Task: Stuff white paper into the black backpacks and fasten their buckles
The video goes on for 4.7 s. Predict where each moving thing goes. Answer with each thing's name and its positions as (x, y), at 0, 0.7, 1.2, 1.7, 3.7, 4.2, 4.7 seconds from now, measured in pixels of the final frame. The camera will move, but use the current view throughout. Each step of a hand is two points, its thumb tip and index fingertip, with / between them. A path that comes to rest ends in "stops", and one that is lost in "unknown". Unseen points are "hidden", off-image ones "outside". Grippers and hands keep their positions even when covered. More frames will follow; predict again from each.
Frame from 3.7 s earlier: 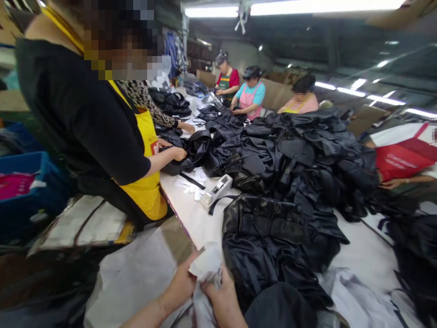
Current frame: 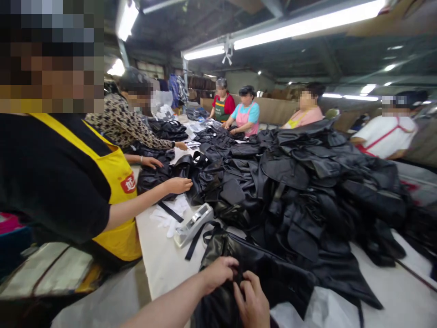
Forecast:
black backpack with buckled pockets: (249, 282) (255, 291) (252, 289) (256, 292) (257, 253) (251, 252) (242, 291)
right hand: (238, 279)/(240, 284) (253, 290)/(251, 284) (245, 293)/(244, 291) (251, 294)/(247, 289) unknown

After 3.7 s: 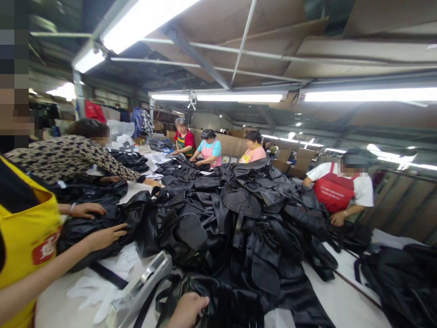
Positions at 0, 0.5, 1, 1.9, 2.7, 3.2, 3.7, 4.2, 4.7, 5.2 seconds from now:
black backpack with buckled pockets: (222, 308) (216, 309) outside outside outside outside outside outside stops

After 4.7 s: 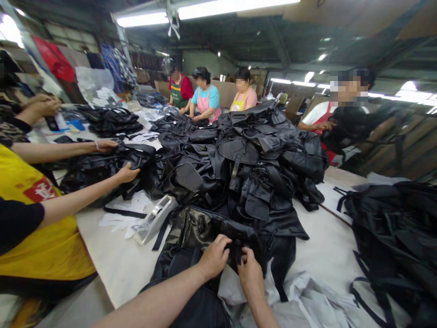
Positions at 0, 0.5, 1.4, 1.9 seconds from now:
black backpack with buckled pockets: (212, 264) (212, 263) (208, 274) (197, 278)
white stuffing paper: (239, 293) (239, 293) (243, 316) (203, 267)
left hand: (227, 251)/(233, 244) (226, 265)/(231, 271) (190, 315)/(205, 309) outside
right hand: (240, 257)/(240, 251) (234, 272)/(230, 261) (273, 313)/(256, 288) (223, 266)/(227, 245)

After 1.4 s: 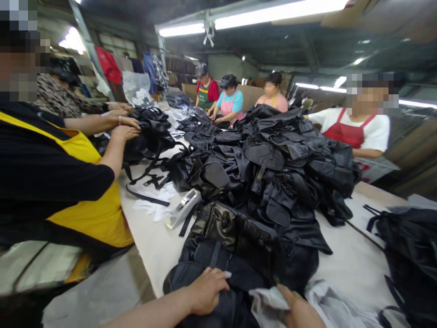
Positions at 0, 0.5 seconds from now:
white stuffing paper: (268, 305) (236, 252)
left hand: (216, 296)/(229, 294) outside
right hand: (293, 312)/(275, 287) (249, 259)/(252, 241)

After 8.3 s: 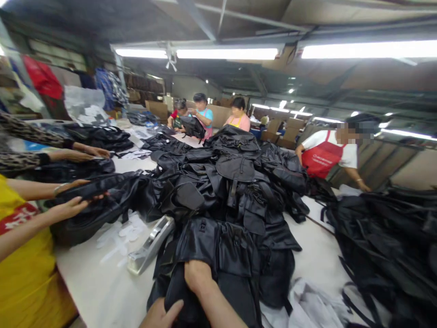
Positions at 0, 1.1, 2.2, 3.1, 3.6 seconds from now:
black backpack with buckled pockets: (215, 272) outside stops
large white stuffing paper: (313, 306) (363, 309) (244, 322) (223, 309) (190, 301)
left hand: (185, 298)/(182, 317) (177, 305)/(164, 324) (208, 277)/(209, 273) (206, 307)/(210, 243) (173, 297)/(177, 298)
right hand: (185, 262)/(183, 259) (380, 291)/(382, 296) (256, 234)/(257, 236) (222, 255)/(211, 251) (231, 308)/(220, 241)

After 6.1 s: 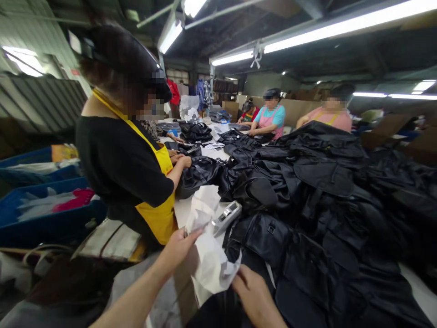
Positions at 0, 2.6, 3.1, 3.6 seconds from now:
black backpack with buckled pockets: (273, 278) (289, 257) (287, 254) (280, 253)
large white stuffing paper: (208, 246) hidden (351, 317) hidden
left hand: (206, 230)/(206, 231) (304, 266)/(307, 267) (311, 287)/(312, 262) (303, 270)/(310, 267)

